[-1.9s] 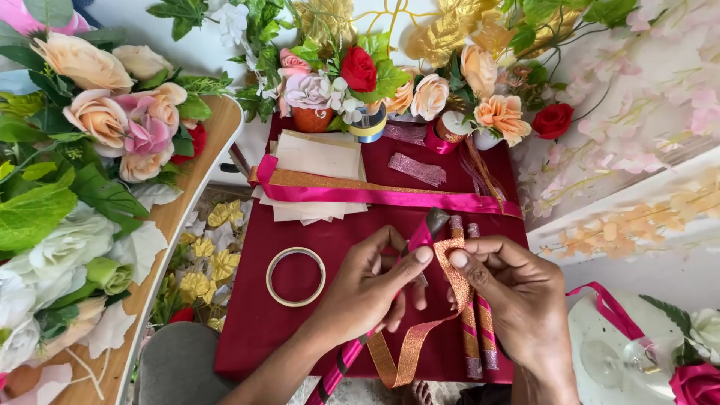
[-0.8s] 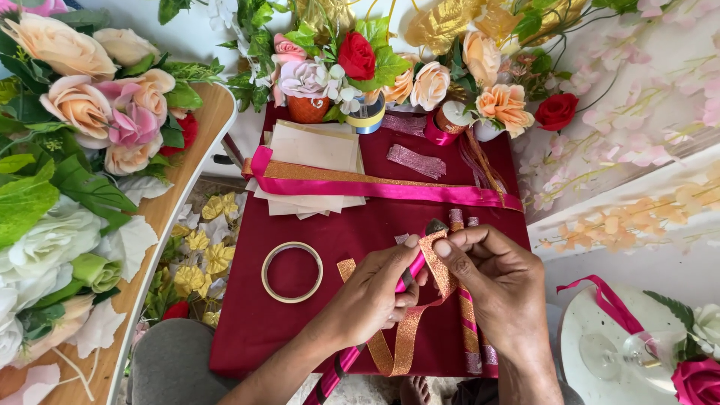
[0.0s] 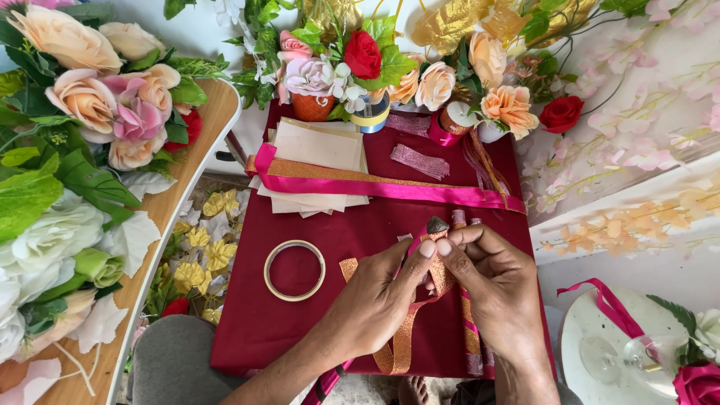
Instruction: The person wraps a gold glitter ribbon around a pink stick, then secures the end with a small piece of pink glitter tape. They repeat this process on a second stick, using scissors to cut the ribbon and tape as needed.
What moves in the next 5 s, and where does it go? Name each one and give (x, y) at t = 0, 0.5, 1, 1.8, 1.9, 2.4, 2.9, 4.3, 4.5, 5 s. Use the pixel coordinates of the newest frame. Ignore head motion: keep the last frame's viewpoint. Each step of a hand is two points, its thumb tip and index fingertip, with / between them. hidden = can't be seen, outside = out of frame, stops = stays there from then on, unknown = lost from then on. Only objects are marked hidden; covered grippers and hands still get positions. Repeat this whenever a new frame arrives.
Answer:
pink ribbon-wrapped stick: (377, 318) (376, 319) (376, 320) (366, 287) (364, 288) (377, 304) (386, 321) (452, 289) stops
gold glitter ribbon: (419, 307) (419, 307) (419, 306) (420, 314) (418, 323) (425, 331) (429, 331) (356, 278) stops
left hand: (430, 244)/(430, 281) (427, 245)/(414, 289) (427, 246)/(415, 288) (396, 229)/(374, 280) (391, 236)/(378, 281) (413, 246)/(377, 288) (432, 265)/(397, 309) (474, 291)/(463, 330) (472, 291)/(449, 331) (475, 291)/(432, 325)
right hand: (441, 246)/(440, 248) (439, 248)/(441, 251) (439, 249)/(440, 250) outside outside outside outside (498, 305)/(482, 273) (493, 306)/(482, 272) (485, 300)/(483, 278)

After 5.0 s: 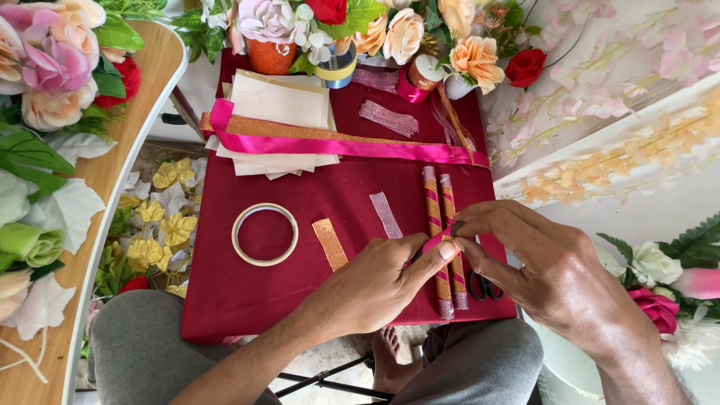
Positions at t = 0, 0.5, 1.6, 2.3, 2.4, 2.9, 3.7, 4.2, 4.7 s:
pink ribbon-wrapped stick: (430, 245) (431, 243) (345, 267) (364, 265) (364, 265) (366, 267) (383, 263) (379, 263) (370, 261)
gold glitter ribbon: (331, 244) (331, 245) (383, 247) (412, 247) (414, 248) (420, 255) (437, 269) (427, 263) (427, 261)
left hand: (453, 247)/(411, 285) (448, 247)/(443, 264) (384, 172)/(372, 224) (389, 176)/(379, 233) (389, 178)/(378, 234) (392, 181)/(380, 239) (404, 189)/(410, 250) (408, 191)/(390, 245) (393, 180)/(383, 235)
right hand: (464, 255)/(461, 235) (454, 234)/(443, 234) (392, 204)/(394, 213) (403, 210)/(407, 225) (403, 211)/(408, 226) (401, 218)/(411, 229) (422, 208)/(416, 213) (413, 215)/(402, 201) (409, 212)/(415, 228)

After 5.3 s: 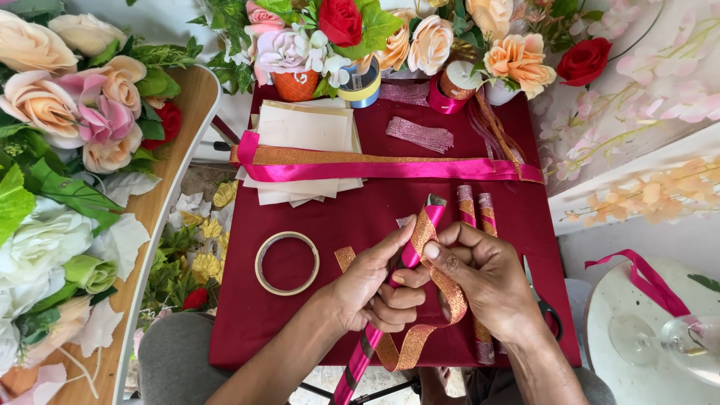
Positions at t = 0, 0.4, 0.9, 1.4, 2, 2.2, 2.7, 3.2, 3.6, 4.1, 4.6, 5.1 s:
pink ribbon-wrapped stick: (386, 304) (391, 303) (398, 300) (391, 290) (393, 295) (393, 297) (399, 300) (402, 291) (399, 292) (392, 289) (393, 290) (395, 295)
gold glitter ribbon: (454, 306) (463, 314) (466, 306) (456, 294) (459, 298) (459, 299) (471, 304) (469, 297) (460, 293) stops
left hand: (408, 219)/(394, 279) (412, 218)/(404, 283) (429, 228)/(413, 284) (408, 211)/(398, 269) (411, 217)/(397, 277) (409, 219)/(394, 279) (419, 220)/(413, 290) (422, 226)/(419, 287) (426, 228)/(408, 282) (412, 211)/(404, 270) (408, 214)/(403, 275) (414, 223)/(398, 281)
right hand: (427, 251)/(433, 257) (428, 248)/(418, 248) (440, 241)/(428, 232) (434, 242)/(431, 253) (430, 245)/(435, 262) (430, 248)/(434, 258) (435, 250)/(425, 246) (439, 241)/(425, 240) (436, 242)/(425, 238) (434, 245)/(429, 256) (438, 245)/(438, 261) (430, 252)/(423, 261)

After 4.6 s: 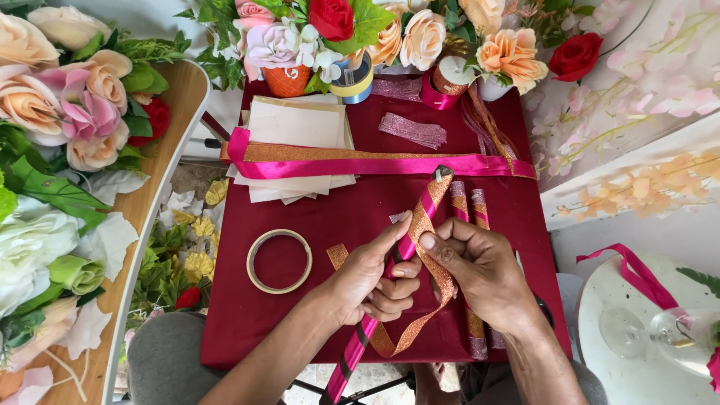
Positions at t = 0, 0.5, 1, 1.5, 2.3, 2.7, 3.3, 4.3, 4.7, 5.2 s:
pink ribbon-wrapped stick: (386, 286) (388, 290) (398, 281) (388, 274) (391, 282) (405, 272) (393, 261) (396, 273) (409, 263) (409, 258)
gold glitter ribbon: (446, 285) (450, 288) (456, 280) (446, 280) (449, 288) (459, 280) (444, 276) (447, 286) (456, 279) (450, 276)
left hand: (401, 210)/(396, 270) (407, 218)/(391, 277) (420, 223)/(408, 280) (402, 206)/(400, 268) (404, 217)/(391, 273) (413, 215)/(417, 285) (404, 207)/(401, 270) (402, 215)/(391, 274) (414, 213)/(420, 284) (422, 220)/(411, 280)
right hand: (432, 241)/(432, 257) (424, 247)/(416, 257) (431, 238)/(417, 236) (427, 239)/(419, 245) (422, 247)/(410, 232) (434, 237)/(419, 240) (433, 242)/(425, 247) (421, 243)/(411, 241) (431, 238)/(418, 237) (430, 232)/(417, 233)

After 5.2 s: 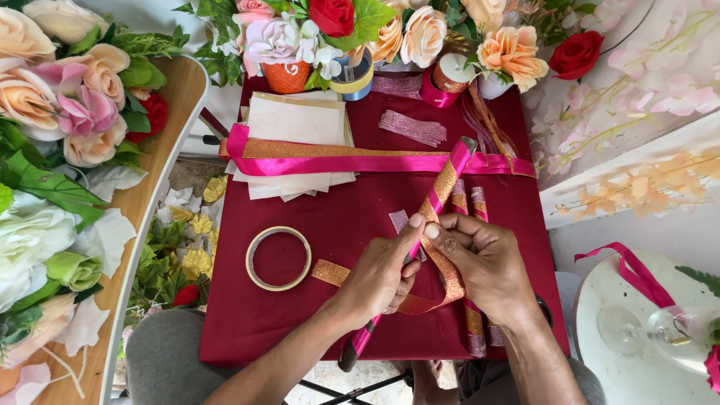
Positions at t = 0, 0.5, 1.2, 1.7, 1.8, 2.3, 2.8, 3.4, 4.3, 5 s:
pink ribbon-wrapped stick: (407, 254) (399, 248) (400, 259) (413, 247) (413, 246) (401, 238) (405, 246) (407, 251) (406, 229) (406, 239)
left hand: (420, 216)/(409, 276) (402, 201)/(392, 262) (403, 211)/(389, 272) (414, 215)/(418, 278) (421, 215)/(414, 278) (404, 200)/(395, 264) (403, 207)/(393, 270) (408, 208)/(397, 278) (403, 199)/(394, 262) (400, 210)/(386, 269)
right hand: (428, 228)/(415, 229) (431, 238)/(429, 250) (422, 241)/(413, 242) (432, 227)/(421, 230) (428, 232)/(418, 232) (428, 236)/(423, 244) (427, 239)/(426, 254) (426, 243)/(417, 248) (428, 235)/(426, 250) (422, 239)/(419, 251)

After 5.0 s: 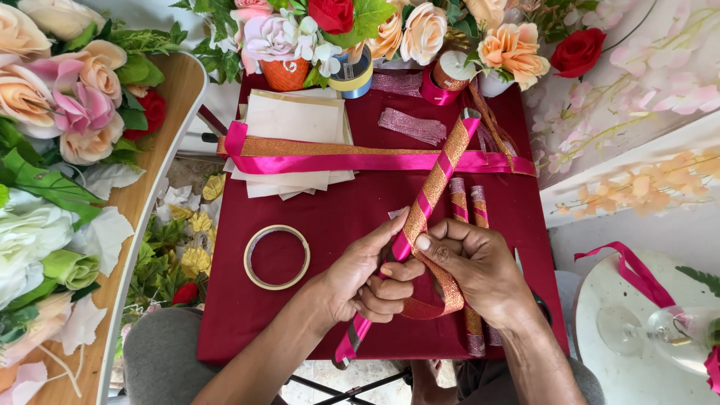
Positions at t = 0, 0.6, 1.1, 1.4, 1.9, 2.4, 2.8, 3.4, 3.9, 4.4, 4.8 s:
pink ribbon-wrapped stick: (406, 239) (412, 239) (423, 225) (415, 218) (417, 223) (420, 229) (430, 218) (414, 206) (418, 214) (421, 219) (425, 216)
left hand: (399, 209)/(385, 269) (402, 206)/(405, 279) (418, 216)/(412, 277) (408, 206)/(399, 267) (405, 205)/(395, 267) (407, 211)/(390, 274) (418, 215)/(413, 277) (402, 197)/(392, 259) (402, 202)/(393, 264) (402, 209)/(388, 269) (403, 203)/(408, 277)
right hand: (422, 239)/(418, 250) (423, 237)/(416, 244) (427, 230)/(420, 234) (425, 234)/(418, 242) (425, 236)/(422, 251) (425, 242)/(417, 247) (425, 228)/(415, 233) (420, 233)/(416, 247) (421, 240)/(421, 254) (416, 242)/(411, 247) (421, 235)/(415, 242)

